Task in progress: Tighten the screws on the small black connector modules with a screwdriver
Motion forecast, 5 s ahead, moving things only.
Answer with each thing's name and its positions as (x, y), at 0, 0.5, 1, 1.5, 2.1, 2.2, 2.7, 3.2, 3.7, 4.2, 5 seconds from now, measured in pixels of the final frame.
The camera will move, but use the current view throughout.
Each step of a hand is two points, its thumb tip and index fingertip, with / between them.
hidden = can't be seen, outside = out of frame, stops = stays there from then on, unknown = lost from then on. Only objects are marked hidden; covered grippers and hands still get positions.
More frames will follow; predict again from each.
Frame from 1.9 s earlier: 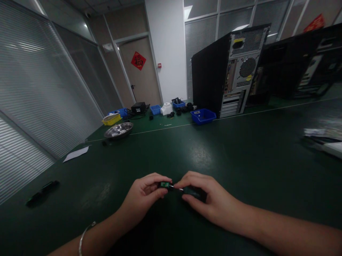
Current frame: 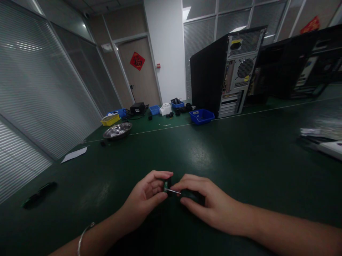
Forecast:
small black connector module with green terminal: (167, 186) (166, 189) (164, 184) (164, 185) (165, 186) (166, 186) (167, 188) (168, 203) (176, 208) (176, 205) (174, 201)
left hand: (169, 194)/(170, 178) (172, 203)/(172, 181) (167, 186)/(169, 179) (166, 190)/(170, 180) (167, 189)/(169, 181) (167, 189)/(169, 181) (169, 192)/(171, 182) (170, 197)/(176, 203) (177, 212)/(186, 208) (178, 231)/(174, 202) (181, 221)/(178, 193)
right hand: (184, 202)/(170, 193) (183, 201)/(170, 194) (184, 196)/(170, 185) (183, 197)/(170, 186) (184, 196)/(171, 186) (184, 196)/(171, 187) (184, 198)/(171, 189) (184, 191)/(173, 183) (184, 193)/(173, 185) (187, 219)/(177, 205) (181, 206)/(178, 197)

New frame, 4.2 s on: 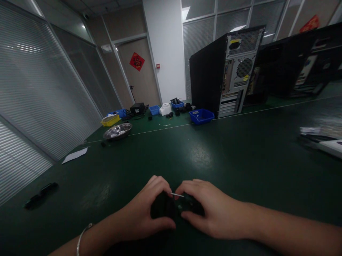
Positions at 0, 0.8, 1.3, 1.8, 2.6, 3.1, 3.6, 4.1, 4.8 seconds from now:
small black connector module with green terminal: (175, 205) (173, 200) (172, 201) (172, 199) (146, 165) (152, 173) (159, 180) (161, 182) (163, 188)
screwdriver with dark green handle: (190, 199) (192, 193) (190, 199) (189, 201) (191, 194) (191, 192) (191, 190) (187, 192) (187, 193)
left hand: (177, 230)/(174, 201) (180, 220)/(177, 193) (181, 220)/(174, 196) (177, 208)/(180, 192) (148, 165)/(144, 157) (153, 169)/(158, 163) (159, 175)/(164, 172) (165, 188)/(169, 180) (167, 192)/(170, 183)
right hand: (186, 218)/(177, 204) (180, 205)/(177, 197) (181, 211)/(175, 201) (180, 213)/(173, 200) (181, 204)/(174, 194) (181, 199)/(173, 191) (181, 198)/(174, 190) (182, 200)/(168, 186) (182, 201)/(166, 186)

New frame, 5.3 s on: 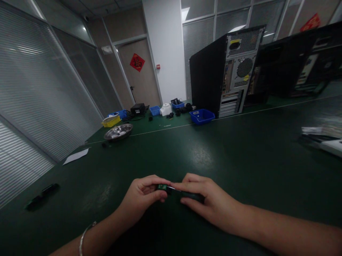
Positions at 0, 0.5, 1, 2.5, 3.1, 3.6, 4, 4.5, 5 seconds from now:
small black connector module with green terminal: (164, 188) (164, 189) (164, 189) (163, 182) (166, 188) (165, 186) (165, 185) (166, 186) (170, 212)
left hand: (169, 195)/(172, 185) (169, 197)/(173, 186) (169, 197)/(173, 186) (167, 187)/(171, 175) (166, 190)/(172, 184) (167, 188)/(169, 180) (167, 189)/(170, 181) (168, 187)/(170, 180) (175, 207)/(181, 216)
right hand: (183, 202)/(167, 188) (183, 203)/(167, 188) (183, 202)/(166, 189) (186, 199)/(171, 180) (186, 199)/(170, 186) (185, 199)/(170, 184) (185, 199)/(170, 186) (185, 200)/(171, 187) (185, 195)/(173, 183)

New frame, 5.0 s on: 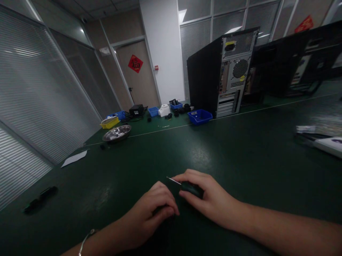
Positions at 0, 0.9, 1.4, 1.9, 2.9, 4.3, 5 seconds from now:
small black connector module with green terminal: (169, 211) (176, 218) (172, 196) (174, 201) (173, 200) (147, 168) (166, 186)
screwdriver with dark green handle: (188, 187) (186, 211) (190, 194) (190, 198) (188, 200) (192, 189) (188, 184)
left hand: (173, 206)/(180, 215) (178, 232)/(177, 206) (175, 210)/(175, 186) (182, 224)/(177, 199) (182, 216)/(179, 193) (150, 167)/(149, 160) (170, 193)/(171, 182)
right hand: (183, 194)/(171, 183) (181, 241)/(183, 215) (180, 210)/(178, 199) (180, 210)/(177, 201) (180, 211)/(173, 200) (183, 195)/(171, 184) (183, 190)/(176, 181)

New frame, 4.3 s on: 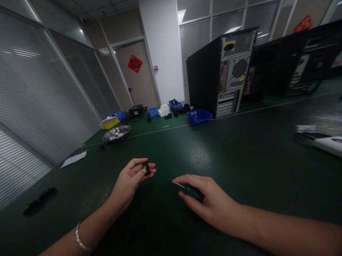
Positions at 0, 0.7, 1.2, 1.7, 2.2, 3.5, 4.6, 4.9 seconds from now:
small black connector module with green terminal: (146, 169) (165, 187) (160, 182) (162, 186) (162, 187) (160, 181) (161, 185) (163, 185)
screwdriver with dark green handle: (191, 191) (187, 185) (186, 186) stops
left hand: (149, 168)/(148, 161) (169, 194)/(170, 183) (164, 187)/(166, 179) (165, 190)/(168, 182) (165, 191)/(168, 183) (161, 185)/(162, 176) (160, 185)/(169, 175) (163, 184)/(169, 178)

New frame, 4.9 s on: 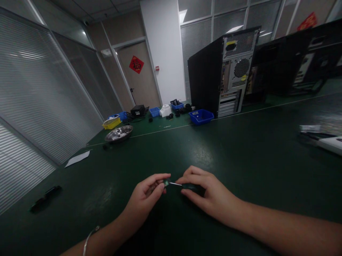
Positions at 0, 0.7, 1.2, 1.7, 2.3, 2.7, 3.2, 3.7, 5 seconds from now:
left hand: (165, 183)/(171, 177) (165, 184)/(170, 184) (165, 183)/(168, 180) (165, 186)/(168, 184) (165, 186)/(169, 185) (165, 185)/(169, 183) (166, 183)/(169, 178) (167, 185)/(169, 180) (162, 182)/(160, 175)
right hand: (184, 192)/(174, 186) (183, 195)/(174, 190) (184, 194)/(174, 188) (183, 197)/(174, 192) (183, 197)/(174, 193) (183, 198)/(174, 193) (183, 195)/(173, 188) (183, 197)/(174, 190) (178, 195)/(169, 191)

